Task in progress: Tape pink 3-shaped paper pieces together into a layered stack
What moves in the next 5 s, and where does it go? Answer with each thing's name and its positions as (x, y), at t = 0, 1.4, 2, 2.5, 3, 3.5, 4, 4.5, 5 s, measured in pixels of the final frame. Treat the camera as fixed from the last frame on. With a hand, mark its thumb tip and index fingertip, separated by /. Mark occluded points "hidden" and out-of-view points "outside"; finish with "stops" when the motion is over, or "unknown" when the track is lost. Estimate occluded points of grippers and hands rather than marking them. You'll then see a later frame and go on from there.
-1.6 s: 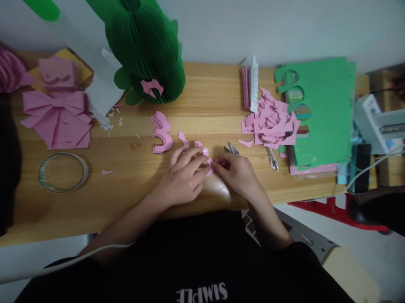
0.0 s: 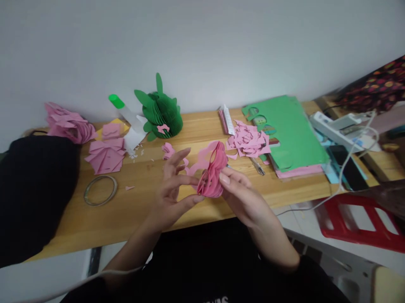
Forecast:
layered stack of pink 3-shaped paper pieces: (212, 171) (192, 162) (179, 119) (173, 110) (178, 106) (185, 106) (188, 104) stops
left hand: (203, 198)/(202, 188) (196, 159)/(200, 157) (177, 117)/(183, 108) (175, 102)/(178, 90) (168, 104)/(160, 69) (178, 104)/(182, 109) (179, 101)/(186, 104) (178, 102)/(187, 97) (176, 100)/(188, 97)
right hand: (218, 175)/(207, 182) (188, 188)/(190, 191) (179, 135)/(183, 130) (182, 110)/(177, 110) (191, 108)/(184, 110) (193, 112)/(182, 111) (198, 118)/(188, 114) (200, 122)/(189, 116) (201, 120)/(189, 115)

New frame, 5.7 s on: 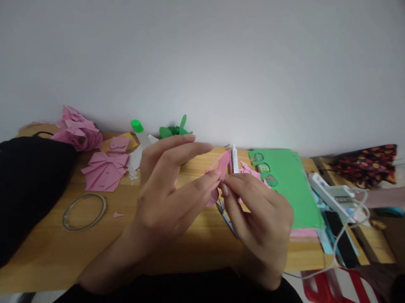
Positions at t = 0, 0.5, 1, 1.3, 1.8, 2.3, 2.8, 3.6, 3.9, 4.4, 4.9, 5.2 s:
layered stack of pink 3-shaped paper pieces: (220, 175) (218, 177) (235, 175) (227, 177) (220, 177) (231, 171) (218, 162) (220, 163) stops
left hand: (208, 172)/(219, 175) (204, 172)/(212, 179) (128, 161)/(130, 165) (133, 165)/(133, 171) (170, 183)/(174, 172) (215, 186)/(215, 159) (208, 180)/(206, 154) (209, 176)/(218, 159) (208, 180)/(225, 175) (209, 177)/(221, 159) (210, 176)/(223, 165) (212, 174)/(221, 152)
right hand: (223, 190)/(215, 185) (225, 187)/(219, 182) (244, 179)/(239, 182) (236, 180)/(230, 181) (230, 176)/(224, 179) (238, 174)/(230, 177) (223, 184)/(222, 183) (223, 192)/(211, 188) (224, 194)/(214, 188) stops

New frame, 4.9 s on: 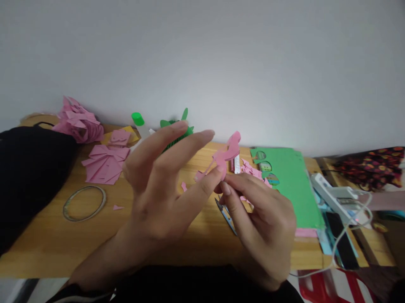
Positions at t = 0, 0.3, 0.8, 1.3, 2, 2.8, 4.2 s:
layered stack of pink 3-shaped paper pieces: (221, 158) (222, 158) (222, 159) (221, 157) (225, 157) (223, 155) (205, 184)
left hand: (210, 169)/(224, 158) (212, 168)/(222, 144) (214, 172)/(232, 168) (212, 167)/(218, 165) (214, 178)/(221, 157) unknown
right hand: (223, 190)/(215, 184) (224, 190)/(216, 183) (223, 190)/(216, 184) (224, 191)/(216, 184) (224, 189)/(216, 183) (228, 185)/(221, 187) (217, 200)/(213, 211)

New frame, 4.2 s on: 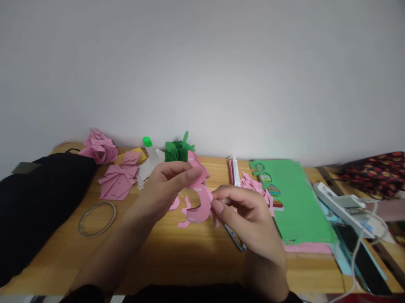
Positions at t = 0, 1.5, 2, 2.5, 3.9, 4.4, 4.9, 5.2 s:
layered stack of pink 3-shaped paper pieces: (199, 190) (205, 177) (211, 169) (215, 168) (231, 169) (237, 170) (236, 169) (230, 167)
left hand: (202, 169)/(203, 181) (206, 169)/(209, 173) (212, 189)/(213, 176) (202, 177)/(206, 167) (219, 175)/(226, 165) (226, 179)/(229, 164) (225, 179)/(228, 164) (220, 174)/(222, 160)
right hand: (210, 203)/(207, 212) (209, 205)/(204, 201) (208, 200)/(210, 189) (232, 192)/(221, 187) (233, 171)/(214, 183) unknown

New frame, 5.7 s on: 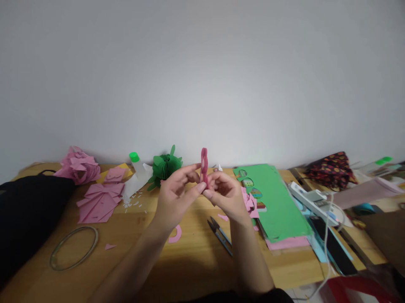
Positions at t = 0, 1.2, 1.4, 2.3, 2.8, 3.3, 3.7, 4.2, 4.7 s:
layered stack of pink 3-shaped paper pieces: (204, 168) (195, 219) (200, 275) (208, 197) (208, 210) (208, 206) (205, 199) stops
left hand: (204, 182)/(202, 166) (202, 217)/(202, 231) (206, 275)/(219, 273) (193, 199)/(199, 197) (200, 204)/(201, 217) (198, 201)/(200, 204) (198, 197)/(210, 194) stops
right hand: (201, 193)/(206, 186) (200, 229)/(201, 237) (208, 250)/(198, 254) (207, 214)/(217, 228) (217, 198)/(212, 195) (216, 197)/(214, 199) (210, 199)/(207, 199) (211, 206)/(203, 202) (212, 205)/(205, 202)

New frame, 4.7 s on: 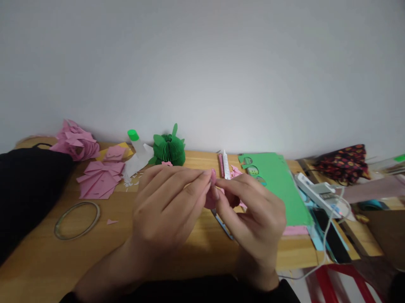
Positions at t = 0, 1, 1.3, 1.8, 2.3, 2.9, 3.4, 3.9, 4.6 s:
layered stack of pink 3-shaped paper pieces: (211, 188) (204, 181) (204, 183) (212, 183) (209, 183) (213, 175) (211, 164) (217, 161) (219, 164)
left hand: (200, 183)/(216, 180) (191, 177)/(202, 179) (163, 165)/(174, 163) unknown
right hand: (217, 192)/(211, 188) (199, 190)/(196, 183) (206, 184)/(202, 190) (214, 182)/(213, 188) (212, 177)/(207, 182) (214, 173)/(210, 175) (212, 176)/(210, 176) (217, 179)/(211, 179) (219, 182)/(213, 181)

